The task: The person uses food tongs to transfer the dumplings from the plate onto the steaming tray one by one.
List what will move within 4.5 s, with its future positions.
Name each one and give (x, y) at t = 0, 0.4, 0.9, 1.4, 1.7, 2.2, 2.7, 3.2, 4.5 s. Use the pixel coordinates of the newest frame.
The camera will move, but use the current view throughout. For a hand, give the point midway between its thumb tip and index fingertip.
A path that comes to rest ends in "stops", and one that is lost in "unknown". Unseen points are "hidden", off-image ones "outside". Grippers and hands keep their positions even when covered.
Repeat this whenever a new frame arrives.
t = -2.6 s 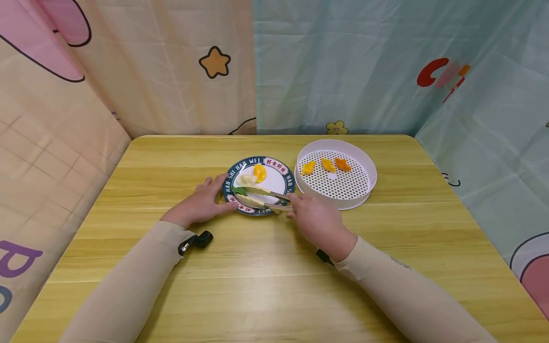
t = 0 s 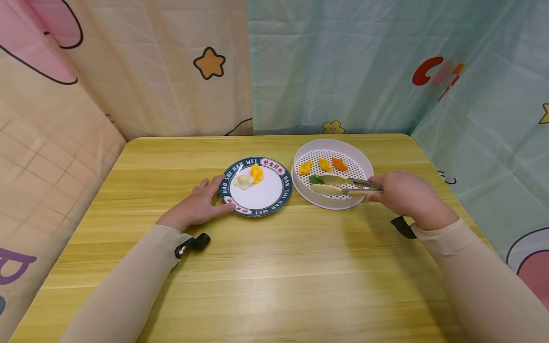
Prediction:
metal tongs with beige tips: (349, 187) (349, 185) (331, 176) (283, 187) (273, 186) (271, 185) (271, 182) stops
right hand: (367, 194) (368, 191) (350, 184) (300, 194) (291, 191) (289, 190) (289, 188) (290, 184) (289, 183)

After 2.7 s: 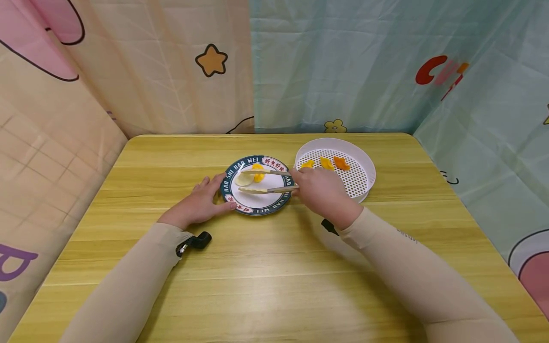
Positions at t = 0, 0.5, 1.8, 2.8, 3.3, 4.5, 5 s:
metal tongs with beige tips: (273, 181) (273, 179) (274, 178) (335, 165) (370, 176) (371, 176) (349, 167)
white dumpling: (244, 179) (244, 179) (244, 177) (298, 156) (335, 169) (336, 175) (339, 178)
right hand: (291, 187) (292, 183) (291, 182) (353, 173) (394, 191) (394, 184) (370, 175)

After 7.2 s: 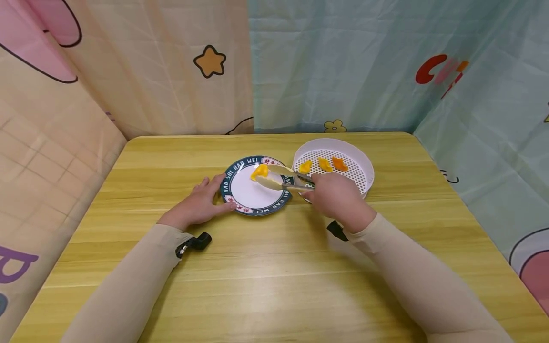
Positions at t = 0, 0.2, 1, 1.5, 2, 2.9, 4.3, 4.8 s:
metal tongs with beige tips: (288, 180) (286, 178) (287, 187) (279, 178) (281, 172) (283, 171) (272, 178) (286, 171)
right hand: (307, 195) (304, 194) (304, 202) (298, 194) (298, 188) (301, 187) (287, 189) (305, 185)

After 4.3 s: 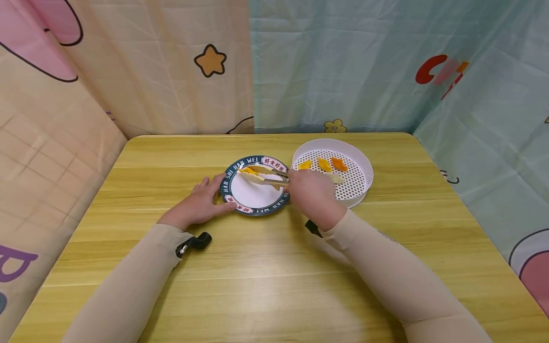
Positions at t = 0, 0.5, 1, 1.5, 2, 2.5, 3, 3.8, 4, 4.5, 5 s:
metal tongs with beige tips: (272, 177) (286, 170) (324, 160) (355, 173) (371, 185) (373, 181) (368, 179) (364, 168) (349, 165) (299, 187) (287, 200)
yellow dumpling: (250, 171) (261, 161) (298, 147) (326, 161) (332, 185) (336, 188) (337, 188) (338, 192) stops
right hand: (287, 188) (305, 184) (343, 178) (378, 187) (393, 188) (395, 180) (389, 179) (387, 168) (372, 169) (322, 196) (307, 206)

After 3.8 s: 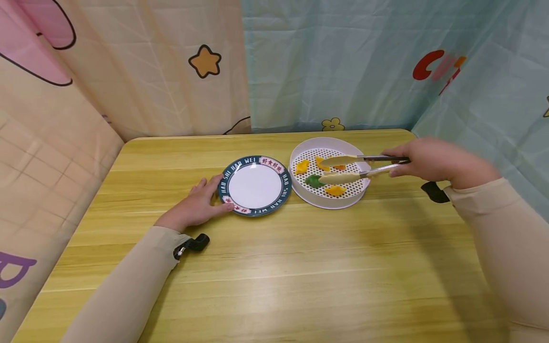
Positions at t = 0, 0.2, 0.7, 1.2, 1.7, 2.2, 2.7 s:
metal tongs with beige tips: (361, 167) (347, 164) (296, 187) (285, 200) stops
right hand: (384, 166) (370, 167) (319, 195) (304, 206) (303, 216) (303, 220) (304, 221)

